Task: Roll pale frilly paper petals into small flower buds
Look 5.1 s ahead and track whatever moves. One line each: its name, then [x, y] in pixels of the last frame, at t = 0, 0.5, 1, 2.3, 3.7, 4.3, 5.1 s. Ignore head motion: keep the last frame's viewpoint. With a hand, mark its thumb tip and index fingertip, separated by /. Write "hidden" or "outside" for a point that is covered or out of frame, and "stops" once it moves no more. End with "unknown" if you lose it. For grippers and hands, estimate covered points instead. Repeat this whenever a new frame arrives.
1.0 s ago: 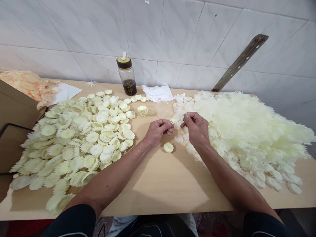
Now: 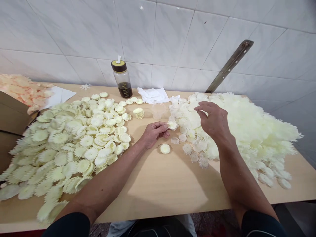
right hand: [198, 110]/[194, 109] [172, 125]/[174, 124] [173, 125]/[178, 131] [169, 125]/[169, 124] [189, 111]/[187, 113] [188, 115]/[187, 112] [172, 124]/[172, 128]

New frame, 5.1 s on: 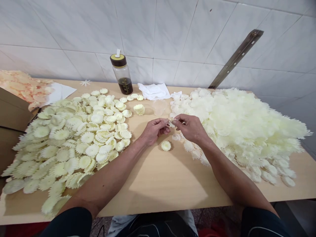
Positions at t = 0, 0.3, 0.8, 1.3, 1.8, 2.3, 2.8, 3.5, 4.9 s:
right hand: [173, 121]/[174, 125] [175, 121]/[174, 126] [177, 121]/[175, 126] [176, 121]/[175, 128] [175, 122]/[179, 130] [174, 122]/[178, 129] [171, 122]/[170, 122] [175, 119]/[176, 122] [209, 104]/[207, 104]

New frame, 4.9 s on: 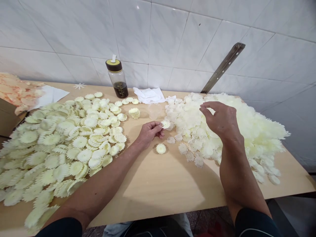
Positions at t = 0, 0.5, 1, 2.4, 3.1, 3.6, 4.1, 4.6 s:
right hand: [201, 108]/[199, 108] [165, 125]/[169, 126] [169, 126]/[168, 130] [165, 124]/[164, 123] [167, 123]/[168, 126] [169, 119]/[170, 123] [180, 114]/[179, 115] [185, 113]/[185, 111]

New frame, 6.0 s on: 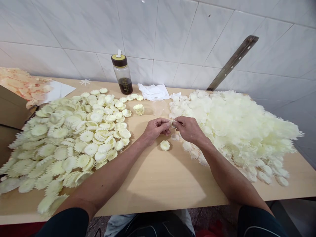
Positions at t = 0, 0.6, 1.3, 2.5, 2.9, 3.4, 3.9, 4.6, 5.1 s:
left hand: [173, 123]/[170, 124] [173, 123]/[169, 123] [172, 121]/[168, 126] [170, 122]/[166, 128] [169, 120]/[166, 124] [169, 120]/[167, 124] [169, 119]/[167, 125] [170, 120]/[168, 125] [171, 120]/[165, 127]
right hand: [174, 122]/[178, 129] [172, 121]/[175, 129] [171, 120]/[172, 126] [170, 121]/[170, 127] [170, 123]/[171, 126] [171, 122]/[172, 127] [170, 121]/[173, 121] [170, 122]/[168, 122] [170, 123]/[168, 125]

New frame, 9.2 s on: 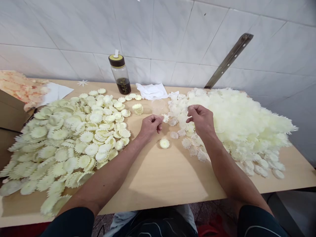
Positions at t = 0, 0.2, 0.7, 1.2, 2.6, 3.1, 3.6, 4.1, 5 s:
left hand: [164, 116]/[160, 122] [167, 118]/[163, 122] [166, 119]/[163, 122] [166, 118]/[162, 122] [167, 118]/[163, 124] [167, 120]/[165, 126] [169, 121]/[166, 127] [169, 119]/[165, 126] [167, 119]/[163, 126]
right hand: [187, 106]/[187, 110] [188, 108]/[188, 111] [182, 113]/[182, 113] [189, 113]/[185, 112] [169, 119]/[170, 127] [167, 121]/[169, 127] [170, 122]/[172, 131] [169, 122]/[168, 125] [169, 124]/[169, 128]

